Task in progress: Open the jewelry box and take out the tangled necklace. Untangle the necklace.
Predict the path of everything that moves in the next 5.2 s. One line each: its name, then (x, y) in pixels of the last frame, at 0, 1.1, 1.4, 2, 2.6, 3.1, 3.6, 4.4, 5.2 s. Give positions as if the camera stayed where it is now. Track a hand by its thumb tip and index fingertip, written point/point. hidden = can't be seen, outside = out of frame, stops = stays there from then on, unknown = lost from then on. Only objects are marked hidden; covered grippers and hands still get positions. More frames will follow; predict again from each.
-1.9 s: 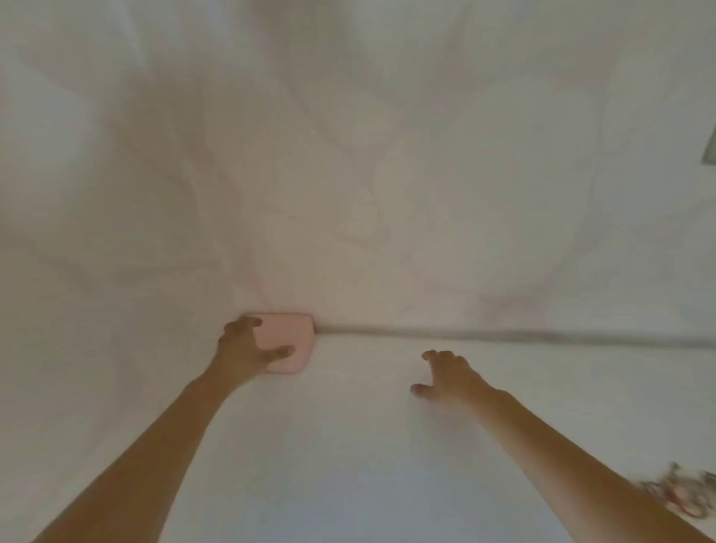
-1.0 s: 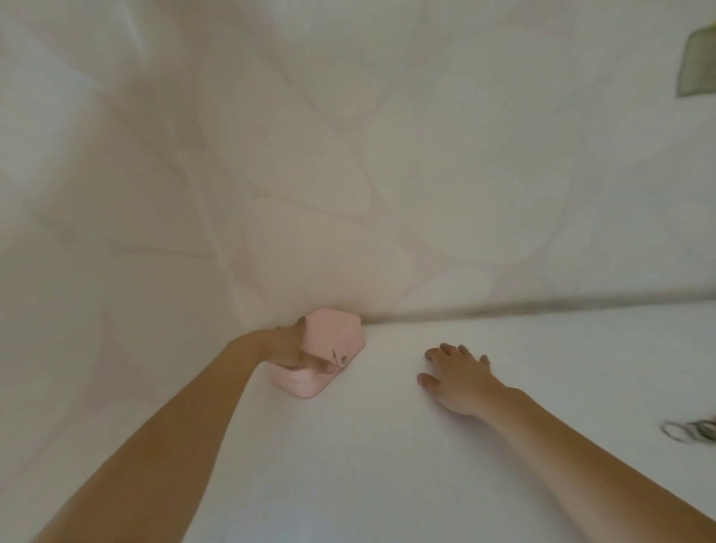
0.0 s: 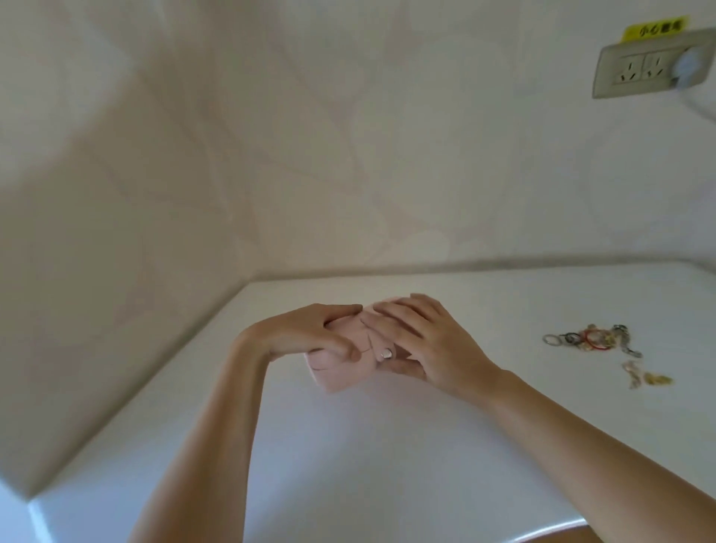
pink jewelry box: (358, 349) (337, 356) (340, 356) (348, 363) (356, 362) (298, 354) (241, 353) (236, 359) (236, 359)
tangled metal necklace: hidden (319, 336) (322, 341) (334, 338) (398, 267) (425, 268) (373, 302) (364, 332) (348, 335)
left hand: (358, 358)/(378, 319) (287, 299)/(313, 306) (299, 297)/(326, 306) (299, 291)/(331, 303) (285, 306)/(322, 303) (247, 310)/(263, 318) (206, 332)/(210, 334) (361, 328)/(364, 326) (332, 309)/(341, 315)
right hand: (374, 355)/(366, 310) (348, 277)/(362, 294) (308, 320)/(345, 331) (332, 326)/(343, 343) (409, 252)/(405, 260) (427, 253)/(415, 257) (378, 291)/(377, 293) (366, 324)/(358, 316) (379, 319)/(376, 315)

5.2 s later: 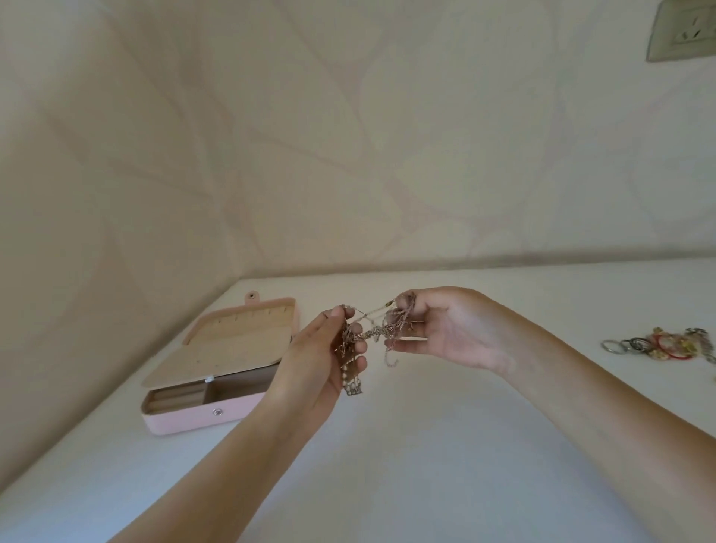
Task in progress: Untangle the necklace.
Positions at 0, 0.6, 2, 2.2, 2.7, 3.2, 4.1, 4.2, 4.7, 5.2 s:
tangled metal necklace: (367, 338) (368, 356) (367, 367) (379, 371) (384, 361) (397, 373) (383, 366) (379, 372) (365, 389) (364, 396)
left hand: (342, 306)/(355, 312) (335, 310)/(346, 318) (333, 345)/(336, 338) (330, 352)/(333, 333) (377, 336)/(380, 342) (359, 325)/(372, 333) (362, 315)/(373, 333) (355, 310)/(360, 327) (350, 305)/(372, 303) (344, 297)/(370, 285)
right hand: (404, 318)/(403, 312) (406, 292)/(418, 305) (395, 370)/(390, 365) (397, 361)/(394, 359) (380, 328)/(379, 337) (391, 329)/(381, 334) (393, 302)/(383, 312) (389, 306)/(383, 318) (412, 348)/(388, 341) (377, 347)/(374, 338)

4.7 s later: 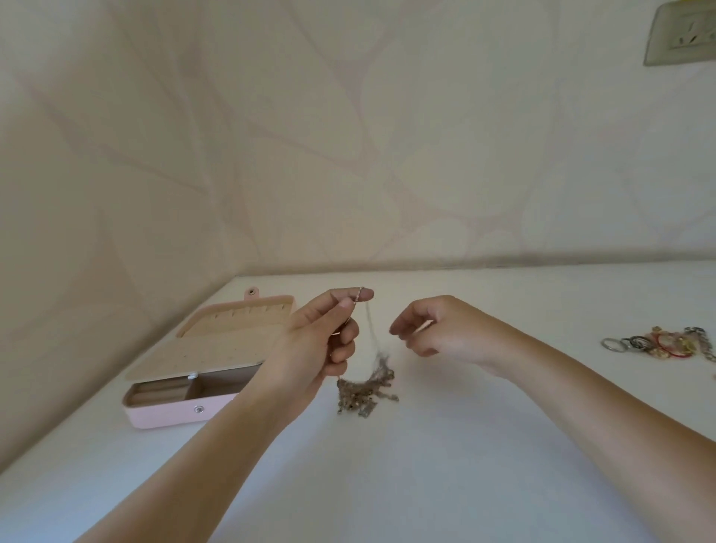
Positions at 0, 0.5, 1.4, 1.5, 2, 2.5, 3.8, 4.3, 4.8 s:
tangled metal necklace: (366, 384) (366, 390) (405, 404) (407, 405) (405, 415) (399, 376) (383, 373) (378, 359) (377, 359)
left hand: (351, 298)/(373, 297) (346, 288)/(373, 277) (413, 393)/(390, 389) (414, 405)/(393, 393) (410, 419)/(393, 400) (388, 418)/(367, 413) (372, 348)/(374, 350) (391, 341)/(387, 336) (390, 349)/(377, 335)
right hand: (412, 344)/(389, 336) (379, 340)/(376, 332) (436, 313)/(434, 322) (432, 317)/(445, 318) (392, 408)/(393, 400) (398, 332)/(401, 331) (384, 325)/(376, 333) (384, 313)/(385, 319) (386, 307)/(384, 310)

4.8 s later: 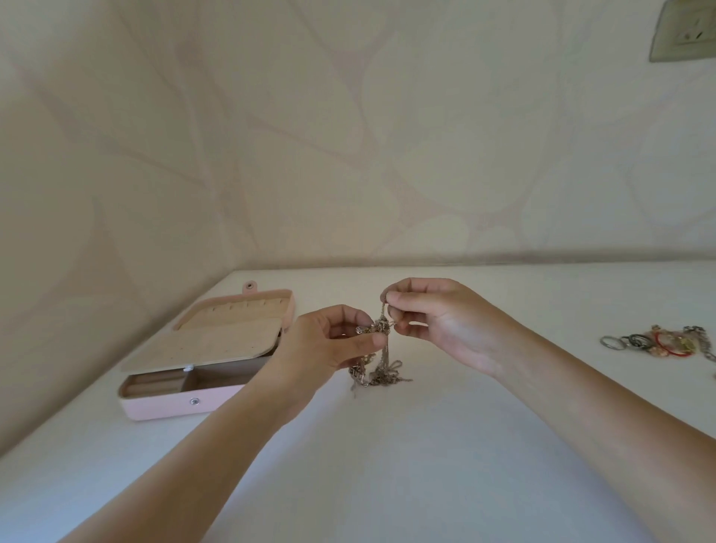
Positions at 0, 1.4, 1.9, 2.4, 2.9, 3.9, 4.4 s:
tangled metal necklace: (375, 354) (364, 344) (370, 350) (367, 342) (378, 333) (388, 365) (395, 373)
left hand: (388, 343)/(374, 329) (357, 296)/(373, 297) (364, 295)/(383, 302) (354, 292)/(375, 298) (361, 302)/(369, 320) (393, 342)/(374, 366) (388, 397)/(373, 375)
right hand: (384, 301)/(382, 304) (366, 338)/(364, 328) (372, 335)/(360, 331) (377, 308)/(368, 313) (382, 299)/(379, 304) (393, 282)/(384, 290) (412, 286)/(400, 268)

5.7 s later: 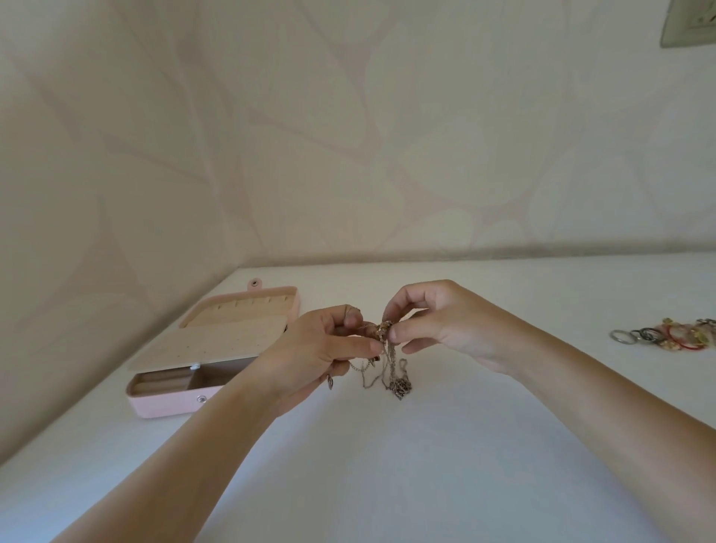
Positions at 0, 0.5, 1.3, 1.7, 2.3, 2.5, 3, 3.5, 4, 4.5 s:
tangled metal necklace: (386, 357) (385, 366) (390, 348) (397, 349) (385, 356) (385, 357) (384, 356) (374, 344) (370, 340) (371, 325)
left hand: (381, 352)/(349, 331) (387, 346)/(346, 331) (348, 336)/(342, 321) (355, 340)/(349, 337) (387, 332)/(378, 327) (380, 327)/(374, 325) (383, 341)/(378, 336) (372, 315)/(376, 322) (366, 301)/(373, 315) (351, 280)/(349, 304)
right hand: (387, 337)/(383, 328) (387, 356)/(382, 350) (399, 325)/(394, 321) (387, 321)/(391, 322) (379, 323)/(380, 318) (379, 320)/(378, 319) (382, 317)/(380, 323) (379, 306)/(376, 305) (384, 315)/(386, 314) (391, 297)/(389, 318)

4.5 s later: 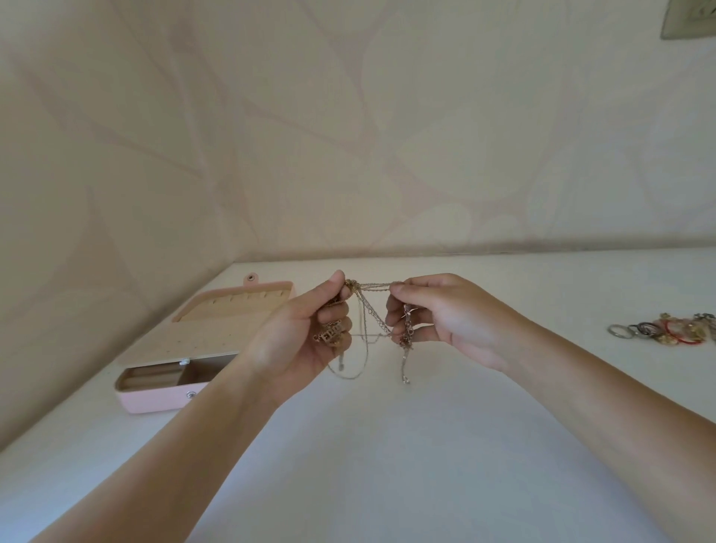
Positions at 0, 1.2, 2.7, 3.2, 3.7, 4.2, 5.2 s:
tangled metal necklace: (367, 319) (351, 318) (371, 307) (375, 310) (370, 318) (374, 319) (376, 326)
left hand: (347, 273)/(345, 298) (329, 270)/(328, 292) (345, 271)/(348, 293) (355, 286)/(364, 291) (365, 296)/(384, 290) (369, 298)/(390, 289) (368, 305)/(358, 312)
right hand: (388, 291)/(386, 312) (391, 300)/(404, 299) (383, 285)/(389, 285) (389, 288)/(390, 287) (385, 307)/(371, 305) (380, 296)/(369, 299) (385, 290)/(376, 285)

